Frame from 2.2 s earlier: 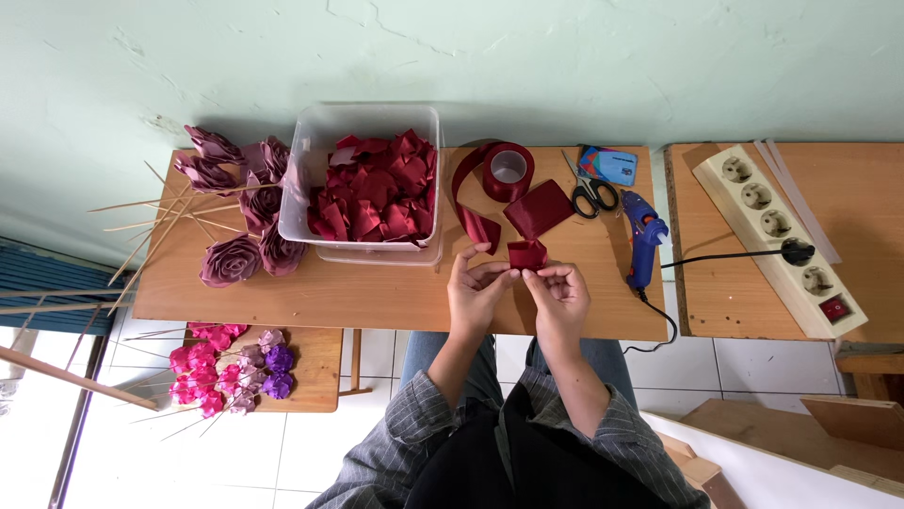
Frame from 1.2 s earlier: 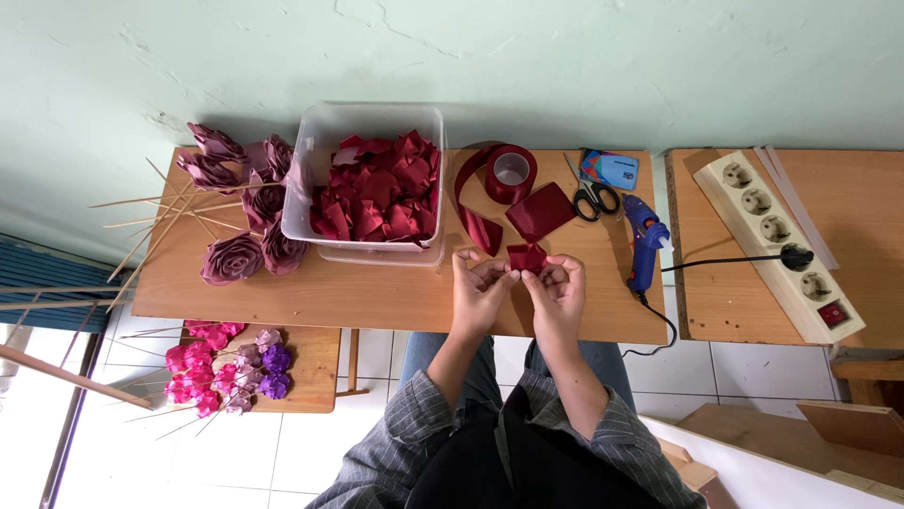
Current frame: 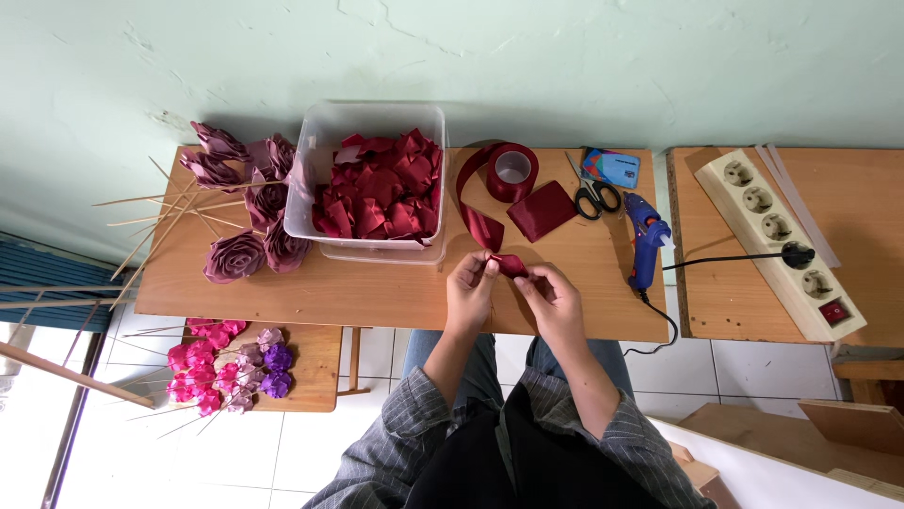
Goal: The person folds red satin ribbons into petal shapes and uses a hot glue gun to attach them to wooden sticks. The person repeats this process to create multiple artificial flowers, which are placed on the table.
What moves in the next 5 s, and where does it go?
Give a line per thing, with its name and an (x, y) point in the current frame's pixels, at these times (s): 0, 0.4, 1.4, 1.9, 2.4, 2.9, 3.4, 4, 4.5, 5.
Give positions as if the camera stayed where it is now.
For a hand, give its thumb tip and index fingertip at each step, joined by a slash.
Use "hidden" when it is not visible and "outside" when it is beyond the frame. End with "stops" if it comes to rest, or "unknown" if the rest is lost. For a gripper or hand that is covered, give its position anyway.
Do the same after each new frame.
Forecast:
folded red satin petal: (510, 264) (516, 262) (408, 192) hidden hidden hidden hidden hidden hidden hidden
red satin ribbon piece: (542, 211) (542, 211) (542, 211) (529, 208) (539, 208) (529, 279) (525, 267) (516, 255) stops
blue hot glue gun: (647, 238) (647, 238) (647, 238) (647, 238) (647, 238) (647, 238) (653, 230) (618, 252) (602, 252) (599, 251)
left hand: (493, 260)/(494, 259) (495, 260)/(498, 254) (476, 261)/(476, 243) (482, 254)/(483, 240) (489, 256)/(496, 248) (536, 278)/(526, 246) (515, 264)/(512, 256) (505, 245)/(505, 237) stops
right hand: (514, 280)/(516, 277) (523, 272)/(524, 271) (425, 197)/(418, 187) (521, 206)/(545, 185) (533, 212)/(541, 210) (534, 277)/(535, 293) (627, 246)/(666, 231) (600, 262)/(612, 261) (584, 250)/(600, 264) (585, 253)/(603, 272)

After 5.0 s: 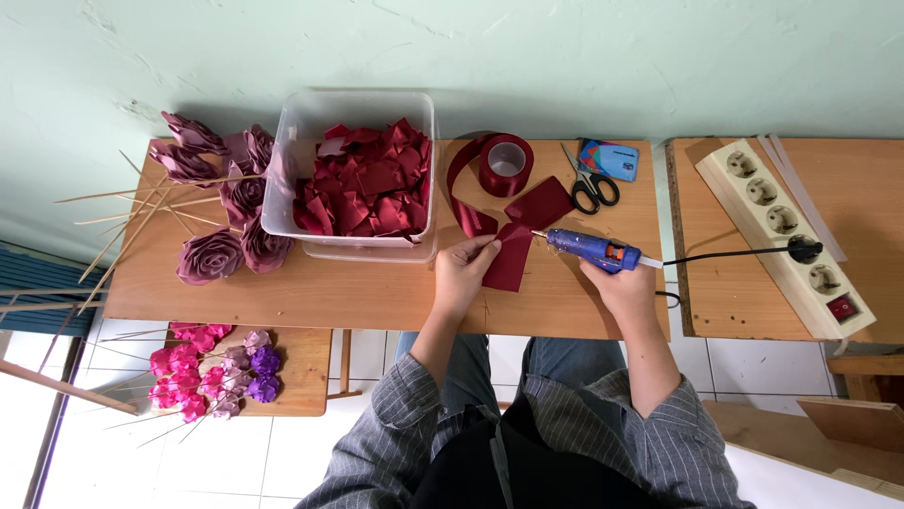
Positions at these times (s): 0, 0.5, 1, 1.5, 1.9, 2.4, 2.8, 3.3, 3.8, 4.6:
red satin ribbon piece: (508, 257) (508, 258) (506, 249) (498, 238) (499, 239) (496, 241) (496, 235) (494, 237) (496, 242) (524, 243)
blue hot glue gun: (596, 250) (594, 250) (590, 248) (596, 268) (592, 269) (587, 269) (605, 254) (650, 221) stops
left hand: (495, 243)/(497, 237) (495, 244)/(498, 237) (491, 240)/(492, 232) (481, 234)/(475, 231) (482, 235)/(476, 234) (481, 235)/(477, 233) (478, 233)/(476, 230) (480, 234)/(476, 233) (485, 239)/(482, 237) (508, 256)/(502, 227)
right hand: (582, 252)/(601, 272) (579, 247)/(602, 271) (579, 251)/(600, 273) (575, 270)/(599, 290) (572, 269)/(598, 291) (571, 267)/(600, 286) (585, 259)/(603, 267) (627, 241)/(653, 224) (643, 266)/(709, 264) (533, 277)/(530, 267)

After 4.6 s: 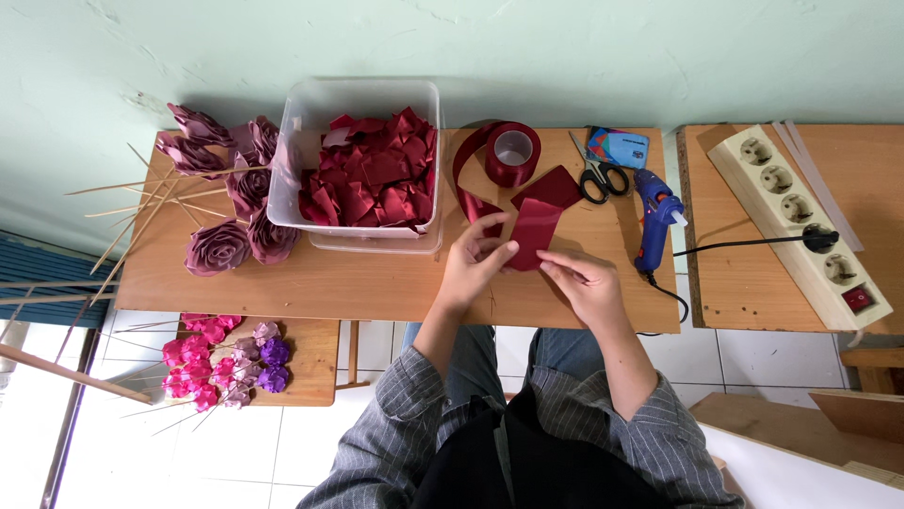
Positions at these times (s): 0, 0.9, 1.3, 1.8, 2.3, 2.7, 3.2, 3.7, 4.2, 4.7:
red satin ribbon piece: (531, 233) (537, 223) (538, 224) (527, 218) (518, 231) (511, 241) (522, 256) (520, 264) (517, 266) (513, 268)
left hand: (516, 246)/(509, 217) (534, 262)/(528, 238) (529, 259)/(528, 242) (519, 250)/(515, 227) (509, 243)/(495, 206) (502, 239)/(498, 231) (517, 248)/(515, 243) (514, 248)/(515, 250) (510, 243)/(515, 248) (507, 241)/(513, 247)
right hand: (541, 268)/(537, 257) (538, 247)/(538, 243) (533, 248)/(538, 244) (518, 242)/(532, 230) (509, 248)/(514, 252) (507, 273)/(515, 268) (541, 250)/(547, 234) (535, 256)/(536, 247) (539, 256)/(525, 247) (534, 257)/(518, 250)

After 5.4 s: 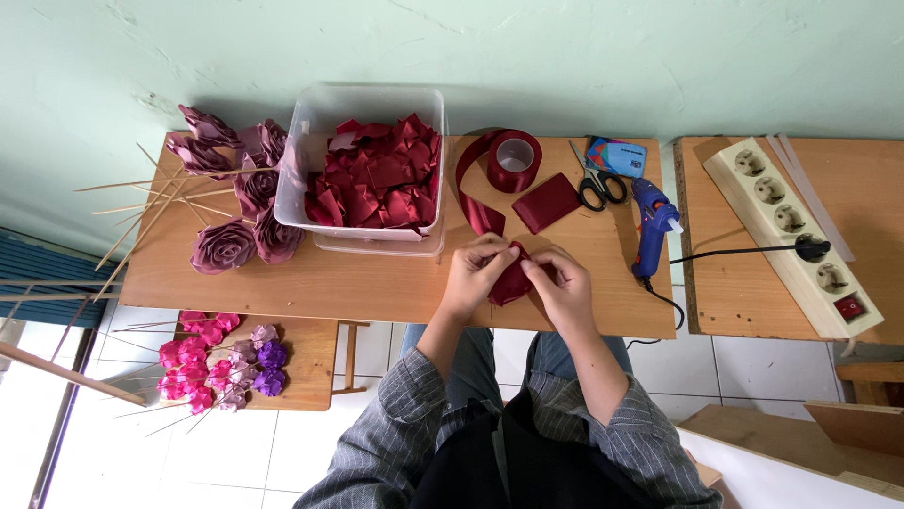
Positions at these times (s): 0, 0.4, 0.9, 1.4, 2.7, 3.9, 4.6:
red satin ribbon piece: (510, 276) (512, 277) (511, 279) (532, 233) (530, 257) stops
blue hot glue gun: (653, 222) (653, 222) (653, 222) (653, 222) (666, 217) (593, 265) (591, 266)
left hand: (519, 249)/(522, 254) (521, 256)/(524, 259) (527, 264)/(524, 243) (505, 248)/(502, 216) (519, 254)/(521, 246) stops
right hand: (521, 264)/(521, 265) (520, 270)/(523, 275) (527, 268)/(528, 278) (543, 260)/(553, 258) (637, 238)/(648, 240) (576, 272)/(591, 292) (579, 276)/(589, 294)

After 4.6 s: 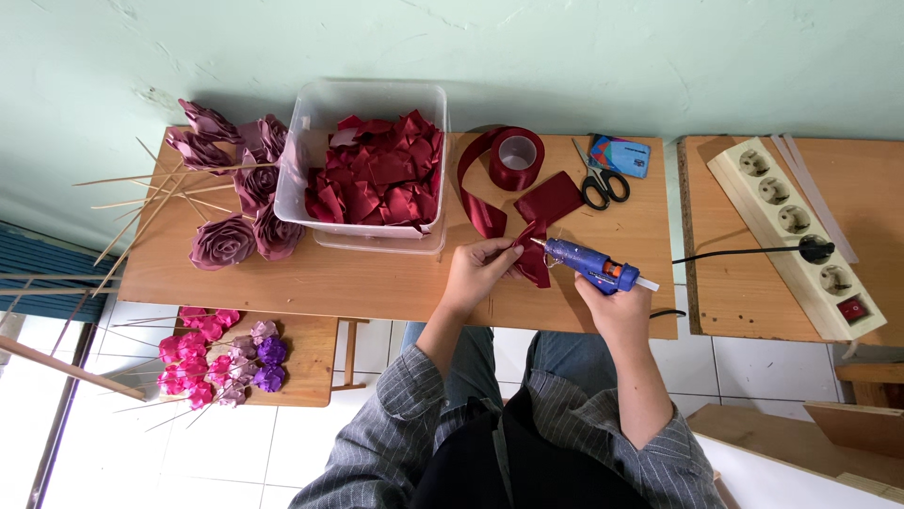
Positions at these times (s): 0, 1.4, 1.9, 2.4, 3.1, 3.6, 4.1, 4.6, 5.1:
red satin ribbon piece: (531, 254) (529, 250) (526, 246) (525, 243) (523, 243) (521, 239) (522, 238) (523, 240) (537, 231)
blue hot glue gun: (593, 266) (607, 271) (595, 281) (603, 279) (598, 277) (669, 227) (663, 207) (663, 215) (663, 215)
left hand: (519, 250)/(522, 243) (516, 246)/(518, 238) (512, 244)/(514, 236) (509, 242)/(512, 233) (507, 241)/(510, 232) (506, 238)/(507, 230) (506, 238)/(509, 231) (511, 241)/(512, 231) (522, 260)/(520, 234)
right hand: (581, 276)/(591, 294) (592, 286)/(605, 304) (581, 291)/(597, 311) (591, 291)/(606, 311) (592, 290)/(607, 308) (642, 247)/(648, 253) (642, 226)/(661, 221) (550, 265)/(588, 235) (543, 261)/(581, 227)

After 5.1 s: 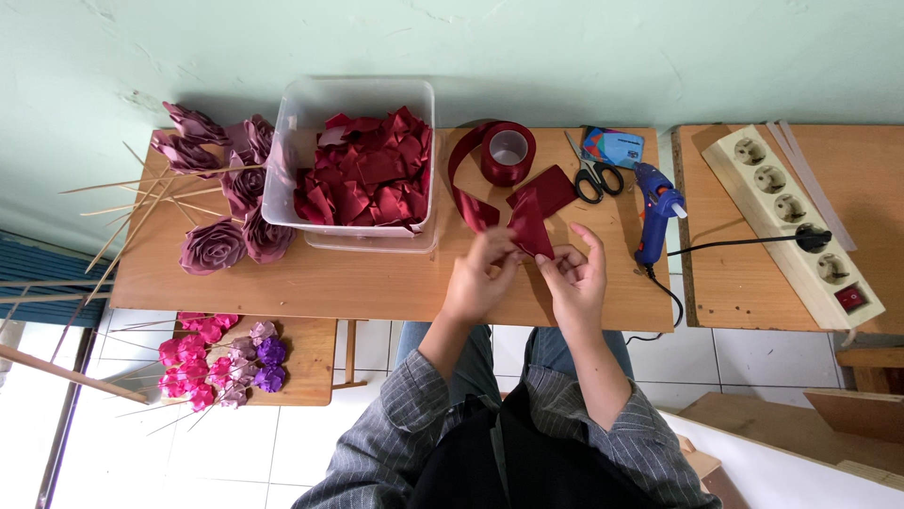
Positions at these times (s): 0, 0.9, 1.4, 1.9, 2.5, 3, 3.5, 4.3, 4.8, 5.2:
red satin ribbon piece: (530, 228) (523, 233) (522, 231) (514, 225) (514, 227) (517, 227) (530, 273) (529, 229) stops
left hand: (516, 257)/(513, 231) (528, 264)/(531, 254) (531, 266)/(527, 256) (517, 254)/(511, 247) (509, 247)/(477, 223) (510, 249)/(470, 219) (509, 275)/(488, 200) (517, 259)/(515, 239) (512, 260)/(520, 255) (516, 264)/(521, 259)
right hand: (536, 258)/(574, 222) (537, 263)/(546, 251) (533, 261)/(542, 256) (522, 254)/(533, 255) (514, 250)/(546, 234) (514, 253)/(546, 231) (612, 243)/(541, 230) (609, 259)/(543, 220) (553, 254)/(544, 227) (529, 267)/(536, 256)

